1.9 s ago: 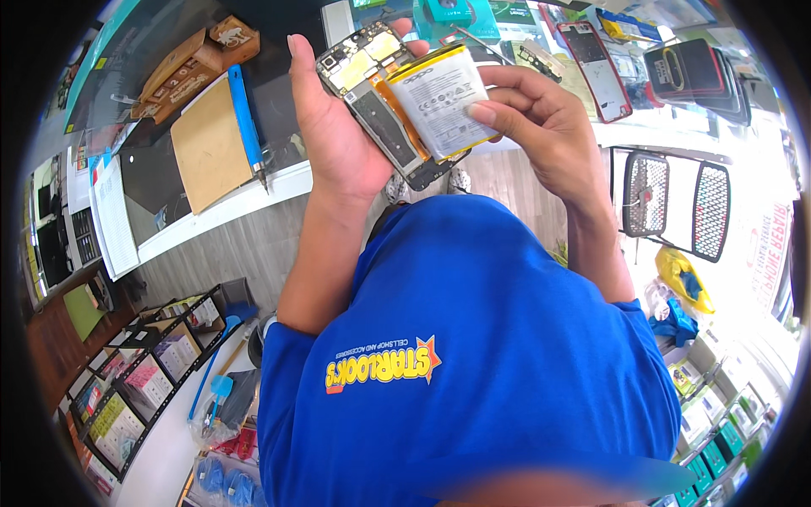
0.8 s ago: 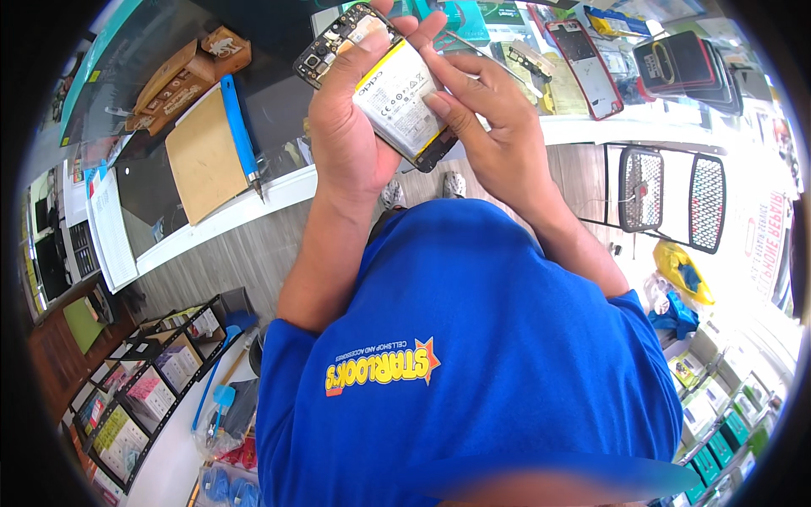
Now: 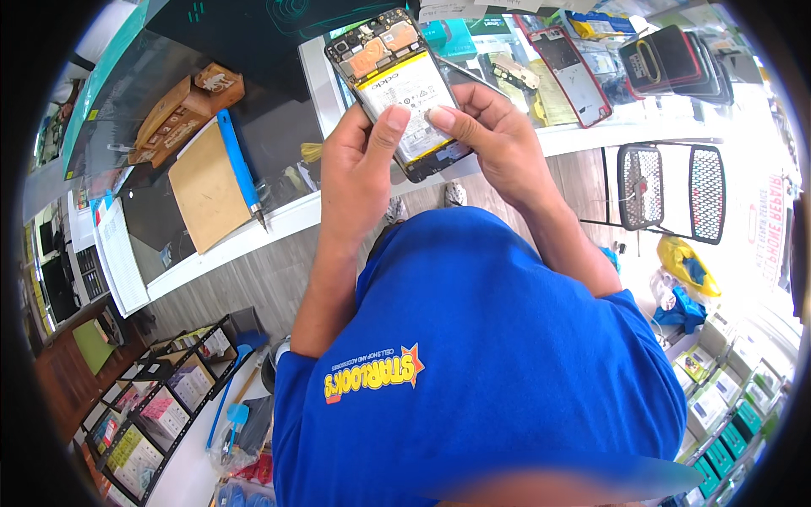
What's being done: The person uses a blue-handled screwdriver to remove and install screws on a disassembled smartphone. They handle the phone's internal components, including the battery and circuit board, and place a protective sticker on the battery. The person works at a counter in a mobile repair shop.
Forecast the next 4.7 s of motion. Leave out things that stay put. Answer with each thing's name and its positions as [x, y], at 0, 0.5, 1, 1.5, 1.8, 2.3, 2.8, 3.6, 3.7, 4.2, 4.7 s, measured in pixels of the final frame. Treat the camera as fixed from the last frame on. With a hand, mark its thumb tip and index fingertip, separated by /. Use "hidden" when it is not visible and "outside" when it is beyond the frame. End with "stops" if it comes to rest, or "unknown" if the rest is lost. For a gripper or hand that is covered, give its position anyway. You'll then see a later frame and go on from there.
opened smartphone chassis: [397, 94] [398, 85] [374, 98] [371, 98] [380, 101] [385, 110] [380, 107] [386, 93] [388, 90] [377, 88] [385, 82]
silver battery with yellow edges: [408, 106] [405, 97] [385, 118] [386, 124] [393, 127] [396, 135] [396, 132] [401, 114] [402, 112] [397, 109] [403, 104]
left hand: [395, 103]/[407, 98] [390, 99]/[403, 91] [366, 100]/[377, 75] [374, 111]/[380, 80] [391, 114]/[384, 64] [392, 115]/[386, 75] [382, 114]/[390, 89] [396, 98]/[397, 73] [397, 97]/[399, 71] [380, 88]/[394, 67] [396, 90]/[399, 64]
right hand: [432, 117]/[426, 104] [431, 121]/[425, 99] [421, 119]/[419, 90] [427, 101]/[402, 60] [428, 106]/[404, 64] [430, 111]/[404, 75] [437, 102]/[412, 69] [437, 81]/[418, 47] [435, 83]/[416, 48] [428, 89]/[405, 39] [433, 89]/[409, 37]

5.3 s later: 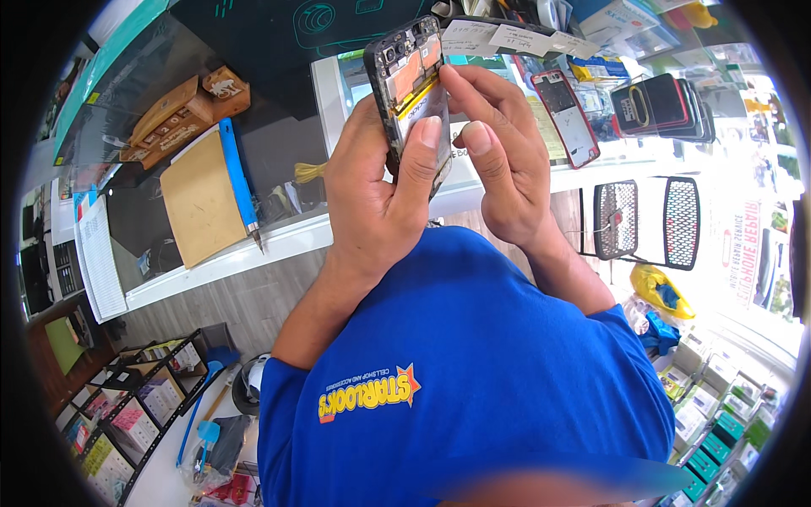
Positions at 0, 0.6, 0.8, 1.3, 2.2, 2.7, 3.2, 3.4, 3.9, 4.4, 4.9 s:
opened smartphone chassis: [413, 108] [408, 110] [410, 110] [407, 106] [417, 110] [414, 110] [399, 116] [396, 112] [407, 99] [431, 99] [411, 104]
silver battery with yellow edges: [424, 127] [420, 131] [422, 130] [419, 124] [431, 129] [427, 132] [414, 148] [411, 142] [423, 120] [442, 123] [428, 130]
left hand: [432, 124]/[428, 89] [434, 129]/[422, 83] [434, 130]/[427, 87] [433, 131]/[418, 73] [440, 134]/[433, 90] [429, 132]/[415, 71] [404, 143]/[403, 105] [404, 143]/[402, 101] [430, 128]/[421, 80] [448, 133]/[441, 80] [433, 129]/[428, 87]
right hand: [469, 133]/[447, 77] [474, 115]/[442, 76] [478, 113]/[445, 76] [449, 124]/[436, 74] [474, 123]/[455, 71] [449, 116]/[436, 80] [455, 87]/[443, 68] [456, 101]/[446, 66] [461, 107]/[447, 62] [484, 114]/[468, 66] [461, 124]/[447, 67]

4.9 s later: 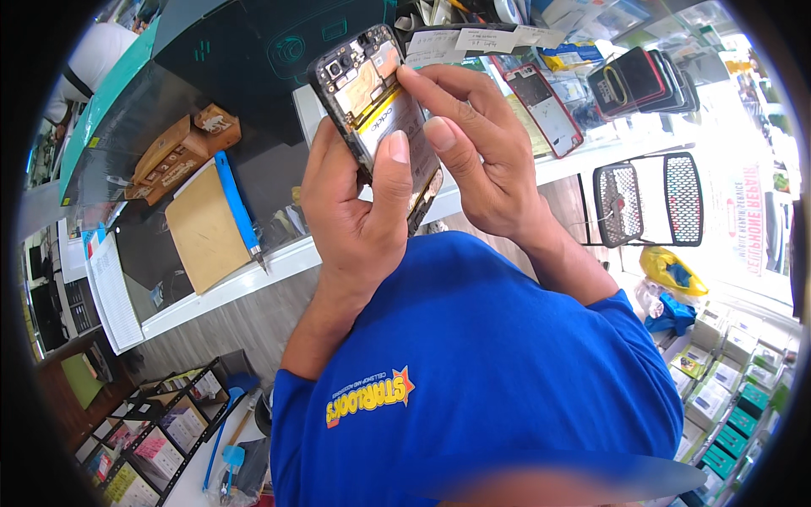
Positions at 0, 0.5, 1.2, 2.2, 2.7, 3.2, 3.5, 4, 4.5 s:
opened smartphone chassis: [378, 120] [379, 120] [358, 143] [403, 178] [400, 169] [397, 163] [399, 165] [396, 163] [406, 166]
silver battery with yellow edges: [397, 142] [401, 150] [374, 160] [415, 178] [412, 169] [406, 163] [407, 163] [405, 161] [415, 162]
left hand: [399, 141]/[392, 102] [387, 141]/[389, 105] [342, 149]/[354, 123] [350, 177]/[310, 140] [384, 174]/[351, 134] [385, 173]/[357, 140] [400, 182]/[372, 144] [401, 181]/[373, 140] [351, 161]/[360, 153]
right hand: [426, 132]/[406, 81] [459, 119]/[418, 74] [410, 141]/[389, 108] [435, 150]/[420, 147] [432, 145]/[415, 135] [431, 154]/[422, 125] [427, 156]/[418, 128] [423, 157]/[415, 124] [452, 154]/[441, 136]

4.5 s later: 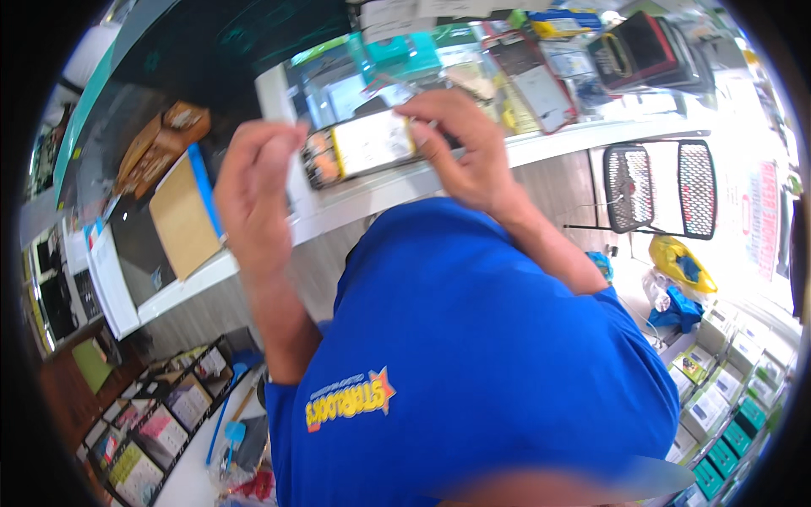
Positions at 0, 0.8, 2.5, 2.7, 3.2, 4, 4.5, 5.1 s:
left hand: [281, 151]/[302, 139] outside [173, 294]/[209, 301] [183, 262]/[202, 263] [228, 206]/[226, 189] [279, 162]/[280, 155] [346, 184]/[310, 127] [353, 174]/[325, 120]
right hand: [414, 131]/[401, 112] [419, 148]/[401, 142] [456, 105]/[446, 100] [455, 105]/[446, 103] [450, 107]/[440, 107] [478, 97]/[466, 50] [479, 96]/[467, 58] [469, 92]/[469, 72]

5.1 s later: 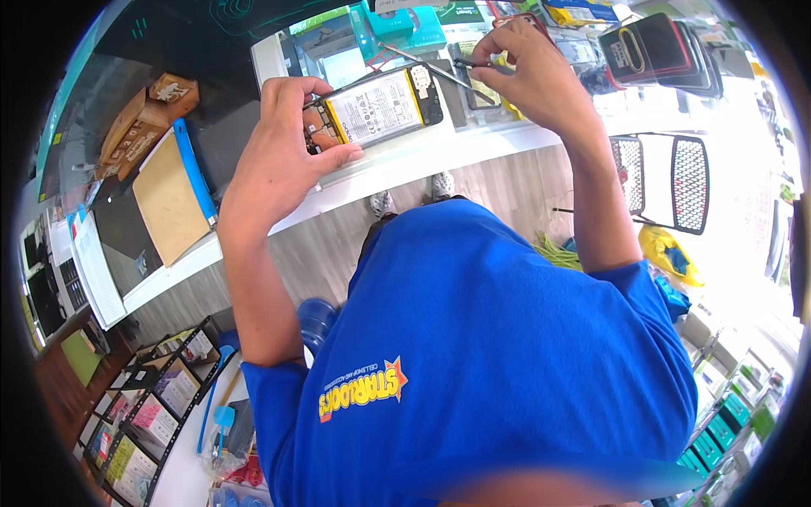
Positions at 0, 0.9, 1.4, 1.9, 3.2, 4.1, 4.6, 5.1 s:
opened smartphone chassis: [371, 110] [371, 94] [328, 121] [393, 122] [390, 120] stops
silver battery with yellow edges: [374, 108] [386, 96] [323, 136] [384, 124] [393, 127] [390, 126] [390, 130] [389, 123]
black and silver motherboard cover plate: [474, 65] [384, 107] [463, 94] [456, 88] [428, 110] stops
left hand: [355, 150]/[325, 92] [290, 94]/[274, 69] [284, 108]/[295, 97] [375, 104]/[379, 86] [422, 139]/[416, 85] [420, 146]/[430, 104] [419, 149]/[423, 108] [421, 146]/[431, 113]
right hand: [480, 72]/[481, 51] [387, 109]/[389, 103] [464, 78]/[440, 86] [458, 92]/[449, 75] [452, 145]/[444, 114] [452, 138]/[443, 104] [461, 141]/[449, 117] [470, 144]/[456, 122]

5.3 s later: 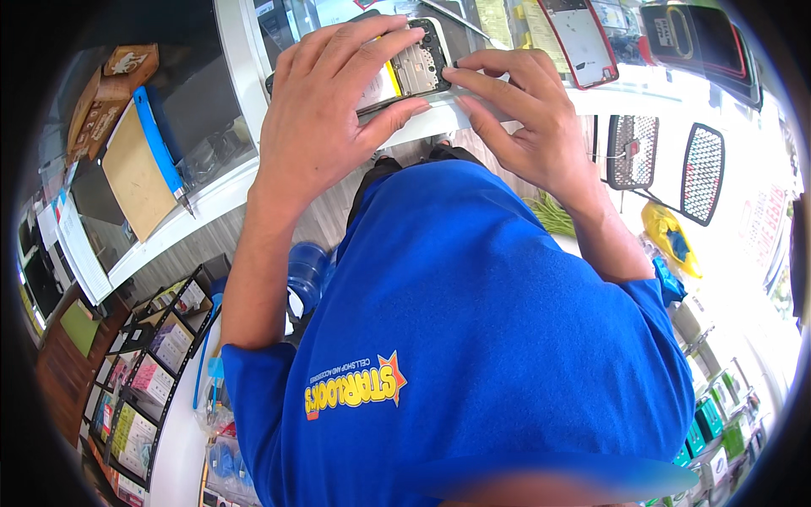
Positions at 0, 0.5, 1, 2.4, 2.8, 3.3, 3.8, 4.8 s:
left hand: [417, 100]/[421, 42] [416, 99]/[430, 57] [413, 96]/[424, 64] [406, 86]/[407, 68] [418, 101]/[409, 68] [419, 101]/[413, 62] [420, 102]/[418, 63] [412, 101]/[412, 71]
right hand: [472, 104]/[455, 76] [469, 95]/[457, 67] [457, 91]/[449, 64] [473, 87]/[444, 58] [451, 66]/[429, 34] [443, 59]/[424, 30] [461, 70]/[439, 39] [464, 112]/[442, 79]

